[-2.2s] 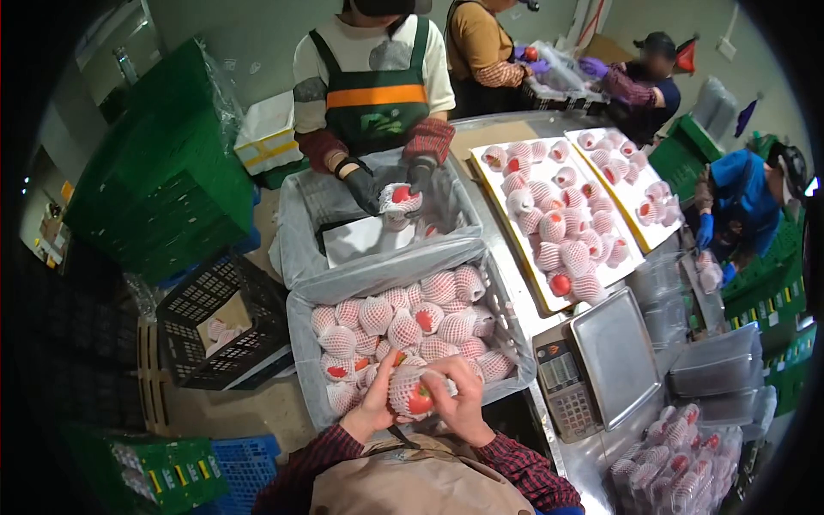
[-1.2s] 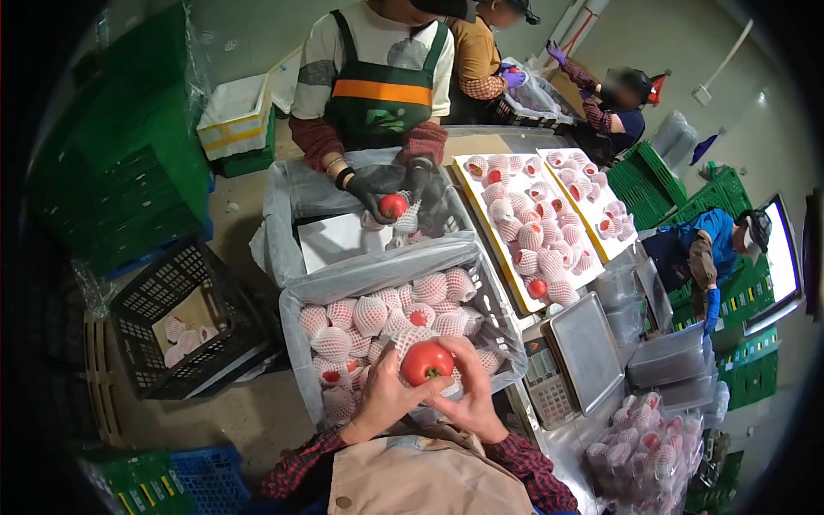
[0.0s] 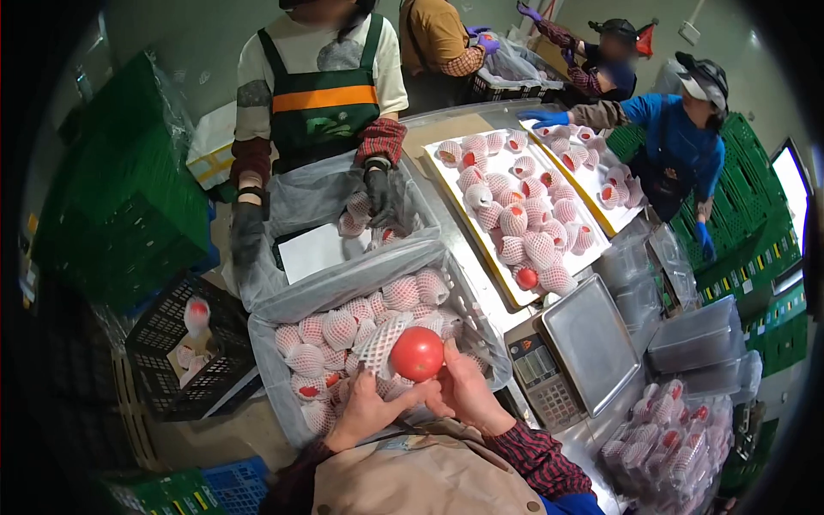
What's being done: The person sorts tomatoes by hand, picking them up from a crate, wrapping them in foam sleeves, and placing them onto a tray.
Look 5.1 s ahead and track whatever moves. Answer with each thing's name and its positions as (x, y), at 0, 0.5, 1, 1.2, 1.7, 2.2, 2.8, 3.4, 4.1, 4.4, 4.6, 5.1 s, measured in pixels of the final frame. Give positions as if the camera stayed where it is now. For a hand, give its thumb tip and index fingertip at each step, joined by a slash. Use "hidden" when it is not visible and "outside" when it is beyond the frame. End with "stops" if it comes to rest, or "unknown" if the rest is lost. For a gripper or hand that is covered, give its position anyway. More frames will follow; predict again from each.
red tomato: (417, 353) (412, 365) (417, 376) (409, 371) (414, 363) (412, 369) (407, 356) (571, 250) stops
white foam net sleeve: (382, 344) (381, 354) (391, 353) (382, 355) (382, 347) (383, 355) (410, 348) (571, 250) stops
orange-red tomato with green stem: (339, 328) (339, 328) (339, 328) (339, 328) (339, 328) (339, 328) (339, 328) (336, 329) (333, 330) (346, 340) (365, 352) (370, 365)
white foam net sleeve: (339, 328) (339, 328) (339, 328) (339, 328) (339, 328) (339, 328) (339, 328) (336, 329) (333, 330) (346, 340) (365, 352) (394, 357)
left hand: (413, 387)/(399, 354) (410, 398)/(399, 364) (415, 408)/(403, 358) (411, 397)/(399, 361) (396, 374)/(385, 373) (412, 397)/(397, 349) (409, 371)/(396, 333) (380, 343)/(370, 315) (355, 331)/(341, 308) (332, 331)/(327, 321) (348, 349)/(346, 339) (364, 366)/(364, 339)
right hand: (453, 341)/(419, 367) (411, 374)/(420, 369) (436, 354)/(395, 375) (437, 361)/(412, 370) (410, 393)/(427, 337) (447, 365)/(442, 336) (437, 375)/(445, 368) (566, 250)/(588, 243) (522, 275)/(524, 256) (408, 353)/(406, 325) (369, 366)/(369, 339) (407, 336)/(398, 339)

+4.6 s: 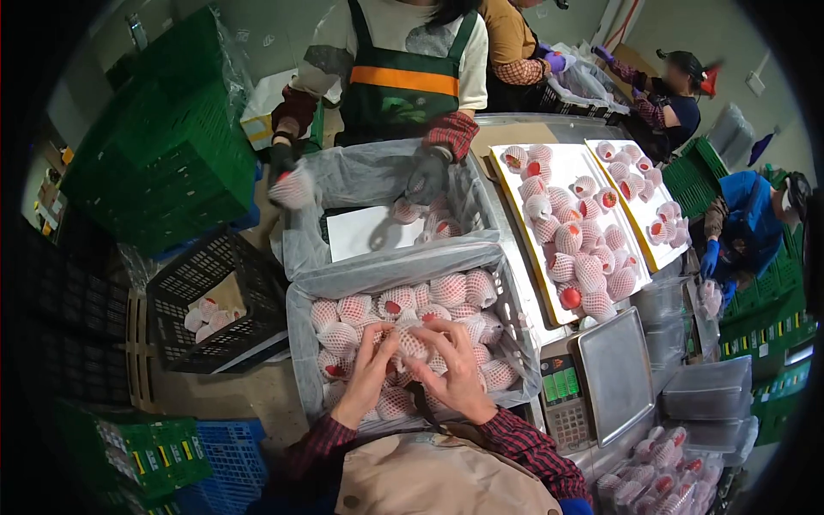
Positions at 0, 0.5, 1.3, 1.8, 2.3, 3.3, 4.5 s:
orange-red tomato with green stem: (409, 344) (412, 360) (449, 361) (434, 359) (439, 375) (454, 379) (460, 375)
white foam net sleeve: (409, 344) (438, 357) (394, 318) (411, 336) (448, 349) (460, 367) (474, 353)
left hand: (395, 339)/(392, 328) (411, 360)/(413, 332) (399, 354)/(395, 344) (440, 390)/(424, 348) (420, 398)/(428, 353) (448, 376)/(452, 356) (455, 363)/(460, 340)
right hand: (416, 361)/(422, 333) (461, 337)/(450, 338) (483, 342)/(437, 343) (460, 372)/(462, 343) (455, 362)/(436, 352) (479, 366)/(485, 355) (481, 355)/(480, 345)

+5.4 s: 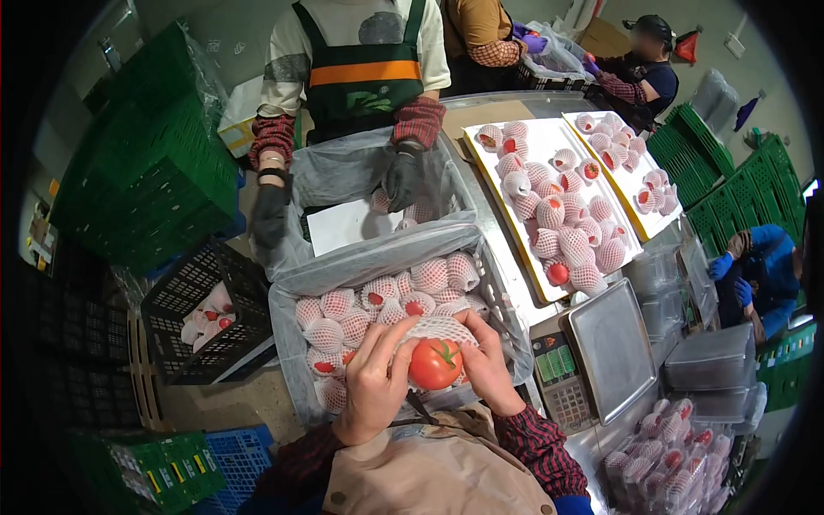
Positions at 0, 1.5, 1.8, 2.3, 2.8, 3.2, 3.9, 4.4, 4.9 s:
orange-red tomato with green stem: (435, 363) (437, 353) (405, 358) (229, 322) (199, 275) (199, 275) hidden hidden hidden
white foam net sleeve: (438, 331) (435, 328) (423, 339) (229, 322) (199, 275) (199, 275) hidden hidden hidden
red tomato: (324, 335) (324, 335) (324, 335) (324, 335) (322, 338) (352, 337) (386, 334) (391, 352) (420, 351)
white foam net sleeve: (324, 335) (324, 335) (324, 335) (324, 335) (322, 338) (352, 337) (393, 331) (374, 322) (372, 325)
left hand: (410, 340)/(414, 319) (423, 352)/(422, 327) (414, 368)/(400, 326) (231, 332)/(213, 313) (330, 345)/(318, 320) (348, 342)/(343, 320) (385, 341)/(381, 315) (383, 384)/(379, 338) (399, 383)/(379, 346)
right hand: (458, 344)/(449, 329) (454, 338)/(442, 327) (440, 354)/(432, 323) (370, 385)/(361, 365) (406, 376)/(402, 363) (395, 366)/(395, 348) (420, 341)/(417, 336) (430, 339)/(430, 327) (442, 327)/(398, 348)

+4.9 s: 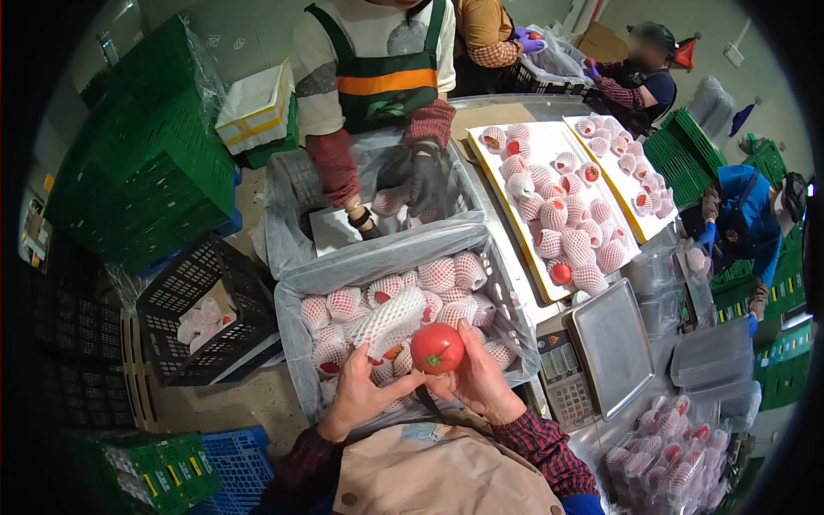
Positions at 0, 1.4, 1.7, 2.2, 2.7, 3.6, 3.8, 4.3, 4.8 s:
red tomato: (436, 348) (414, 353) (438, 365) (418, 367) (427, 353) (602, 213) (607, 216) hidden hidden
white foam net sleeve: (388, 322) (391, 331) (413, 338) (409, 337) (428, 350) (602, 213) (607, 216) hidden hidden
large red tomato: (314, 313) (314, 313) (314, 313) (314, 313) (314, 313) (314, 313) (314, 313) (322, 311) (380, 331)
white foam net sleeve: (314, 313) (314, 313) (314, 313) (314, 313) (314, 313) (314, 313) (314, 313) (322, 311) (380, 331)
left hand: (423, 379)/(399, 342) (415, 375)/(402, 341) (451, 392)/(422, 350) (425, 391)/(427, 339) (468, 377)/(443, 328) (412, 461)/(410, 454) (369, 427)/(371, 423) (356, 307)/(333, 293) (366, 338)/(358, 314)
right hand: (465, 322)/(420, 344) (457, 333)/(447, 348) (441, 347)/(424, 336) (457, 343)/(451, 340) (513, 364)/(513, 351) (598, 223)/(614, 205) (604, 218)/(623, 207) (558, 292)/(562, 275) (434, 346)/(434, 319)

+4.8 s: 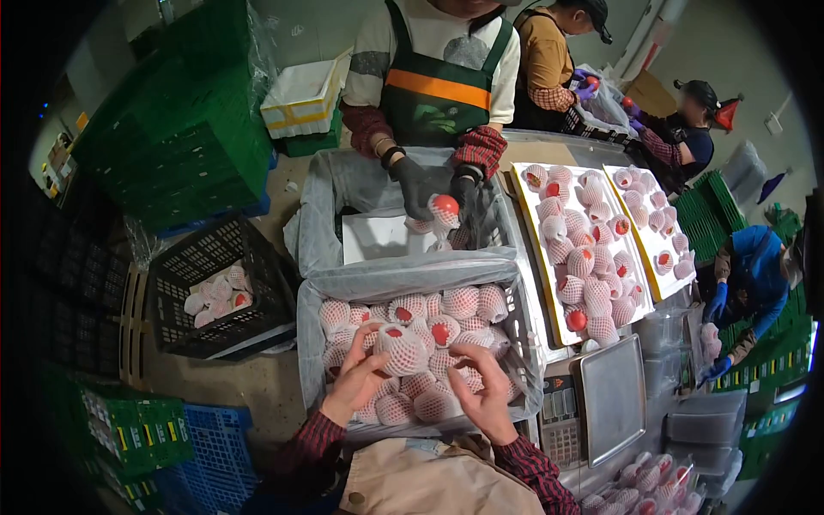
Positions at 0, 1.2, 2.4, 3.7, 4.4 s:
large red tomato: (400, 349) (443, 376) (457, 378) (623, 227) hidden
white foam net sleeve: (400, 349) (450, 344) (435, 356) (623, 227) hidden
red tomato: hidden hidden hidden (397, 322) (448, 332)
white foam net sleeve: hidden hidden hidden (397, 322) (448, 328)
left hand: (387, 354)/(383, 328) (420, 389)/(442, 356) (452, 406)/(450, 357) (404, 350)/(395, 328) (429, 333)/(429, 323)
right hand: (453, 373)/(458, 349) (479, 357)/(471, 348) (478, 367)/(458, 363) (613, 245)/(632, 223) (455, 340)/(467, 313)

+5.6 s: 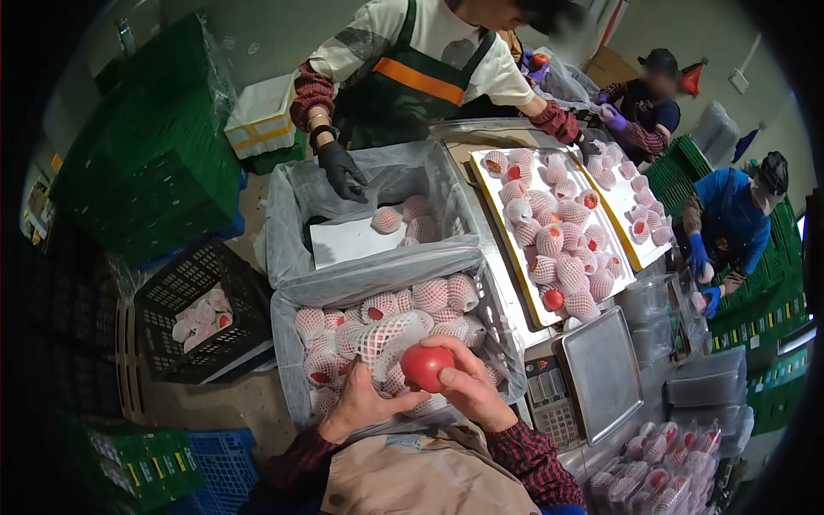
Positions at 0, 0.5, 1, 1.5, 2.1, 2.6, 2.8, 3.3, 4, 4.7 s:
red tomato: (427, 366) (429, 360) (435, 369) (436, 342) (577, 272) (599, 284) stops
white foam net sleeve: (390, 339) (398, 341) (417, 350) (436, 342) (577, 272) (599, 284) stops
red tomato: hidden hidden hidden hidden (416, 321) (415, 334) (407, 343) (409, 368) (459, 341) (439, 371)
white foam net sleeve: hidden hidden hidden hidden (420, 319) (418, 329) (413, 340) (442, 348) (408, 358) (416, 342)
left hand: (424, 398)/(405, 345) (428, 394)/(411, 348) (424, 386)/(426, 343) (442, 363)/(437, 316) (415, 332)/(409, 306) (423, 344)/(415, 316) (421, 358)/(408, 322) (391, 367)/(416, 350) (393, 347)/(403, 347) (431, 402)/(428, 354)
right hand: (442, 372)/(424, 342) (466, 339)/(427, 368) (444, 352)/(426, 350) (486, 331)/(475, 327) (573, 256)/(593, 236) (440, 333)/(447, 311) (420, 335)/(429, 327) (462, 328)/(458, 327) (491, 325)/(441, 333) (461, 364)/(451, 370)

